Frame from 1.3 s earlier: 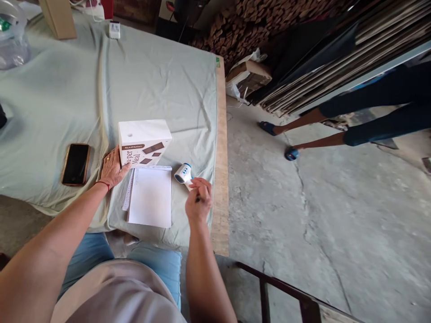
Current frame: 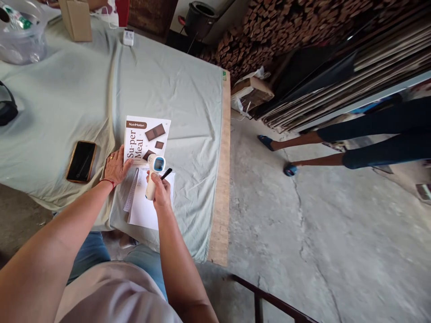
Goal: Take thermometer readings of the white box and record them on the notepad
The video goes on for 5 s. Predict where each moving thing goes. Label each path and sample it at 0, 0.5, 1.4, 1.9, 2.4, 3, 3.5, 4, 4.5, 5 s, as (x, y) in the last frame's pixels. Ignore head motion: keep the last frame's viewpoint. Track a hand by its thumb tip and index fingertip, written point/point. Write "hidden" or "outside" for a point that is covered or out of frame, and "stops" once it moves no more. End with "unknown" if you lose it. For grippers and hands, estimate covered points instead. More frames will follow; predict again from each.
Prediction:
white and blue infrared thermometer: (154, 172) (154, 173) (186, 179) (186, 184) stops
black pen: (166, 174) (164, 174) (186, 183) (164, 196) (156, 199) (157, 199) (155, 199) (156, 199) (157, 199) (163, 205)
right hand: (152, 173)/(148, 174) (149, 173)/(147, 175) (182, 183)/(191, 181) (147, 187)/(144, 188) (143, 191)/(142, 190) (143, 192)/(142, 191) (143, 192)/(141, 191) (144, 191)/(143, 191) (145, 191)/(144, 191) (154, 190)/(152, 189)

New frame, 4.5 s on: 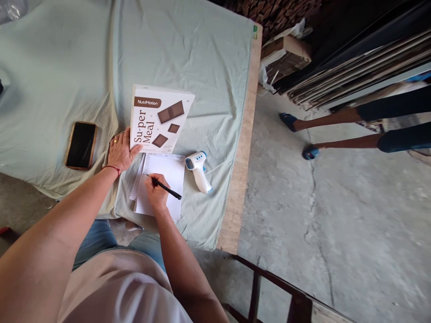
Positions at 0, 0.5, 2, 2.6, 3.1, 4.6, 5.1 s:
white Super Meal box: (160, 120) (159, 120) (150, 119) (149, 119) (155, 120) stops
white and blue infrared thermometer: (198, 170) (198, 170) (172, 126) (174, 126) (192, 169) (194, 176) (194, 176)
black pen: (164, 187) (171, 194) (182, 156) (188, 158) (193, 189) (158, 193) (158, 192)
right hand: (150, 178)/(149, 178) (161, 178)/(159, 176) (171, 135)/(174, 144) (175, 135)/(177, 145) (189, 178)/(196, 178) (147, 183)/(145, 183) (148, 182)/(146, 183)

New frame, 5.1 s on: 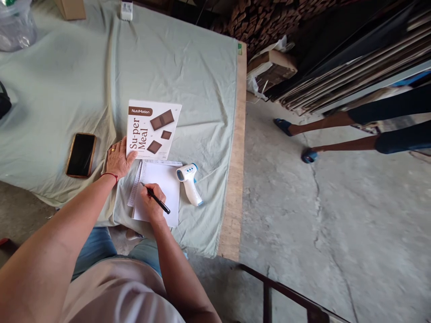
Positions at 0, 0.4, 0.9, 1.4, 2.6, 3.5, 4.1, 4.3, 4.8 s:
white Super Meal box: (153, 130) (153, 130) (153, 130) hidden (150, 131) (144, 131) (141, 129) (140, 129) (134, 123)
white and blue infrared thermometer: (189, 182) (189, 182) (189, 182) (189, 182) (187, 177) (168, 135) (164, 133) (164, 131) (169, 128)
black pen: (156, 198) (158, 199) (157, 199) (159, 200) (191, 202) (183, 166) (178, 165) (179, 163) (185, 168)
right hand: (146, 189)/(144, 190) (147, 189)/(145, 189) (147, 189)/(145, 189) (148, 189)/(146, 189) (183, 190)/(191, 186) (166, 145)/(170, 146) (162, 141)/(167, 145) (163, 140)/(167, 144) (168, 141)/(169, 146)

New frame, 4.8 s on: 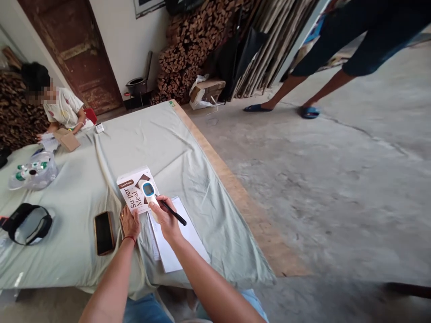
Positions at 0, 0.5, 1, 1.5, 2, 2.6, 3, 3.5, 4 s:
white Super Meal box: (135, 190) (136, 188) (139, 189) (142, 189) stops
white and blue infrared thermometer: (149, 193) (159, 195) (178, 201) (185, 210) stops
black pen: (173, 213) (185, 215) (190, 220) (187, 237) (180, 240) stops
right hand: (151, 202)/(157, 201) (160, 205)/(166, 204) (178, 210)/(183, 208) (173, 227)/(168, 221) (165, 238)/(163, 237) stops

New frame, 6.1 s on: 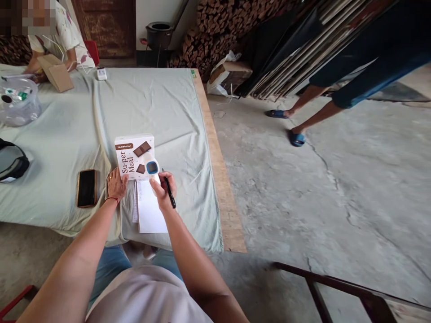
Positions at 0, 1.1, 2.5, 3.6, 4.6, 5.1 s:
white and blue infrared thermometer: hidden (145, 164) (172, 190) stops
black pen: hidden (160, 183) (163, 215) (156, 214) stops

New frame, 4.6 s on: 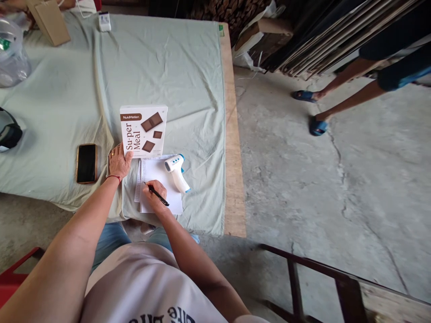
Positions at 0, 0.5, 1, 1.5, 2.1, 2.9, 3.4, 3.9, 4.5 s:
white and blue infrared thermometer: (176, 170) (176, 170) (176, 170) (176, 170) (176, 161) (152, 135) (153, 136) (158, 140) (173, 167)
black pen: (157, 195) (157, 194) (158, 194) (170, 199) (192, 185) (173, 159) (175, 158) (183, 167) (177, 189)
right hand: (149, 188)/(146, 188) (148, 187)/(146, 188) (150, 187)/(147, 187) (162, 182)/(159, 179) (174, 170)/(183, 169) (151, 144)/(158, 145) (153, 143)/(160, 145) (159, 151)/(165, 152) (173, 176)/(176, 174)

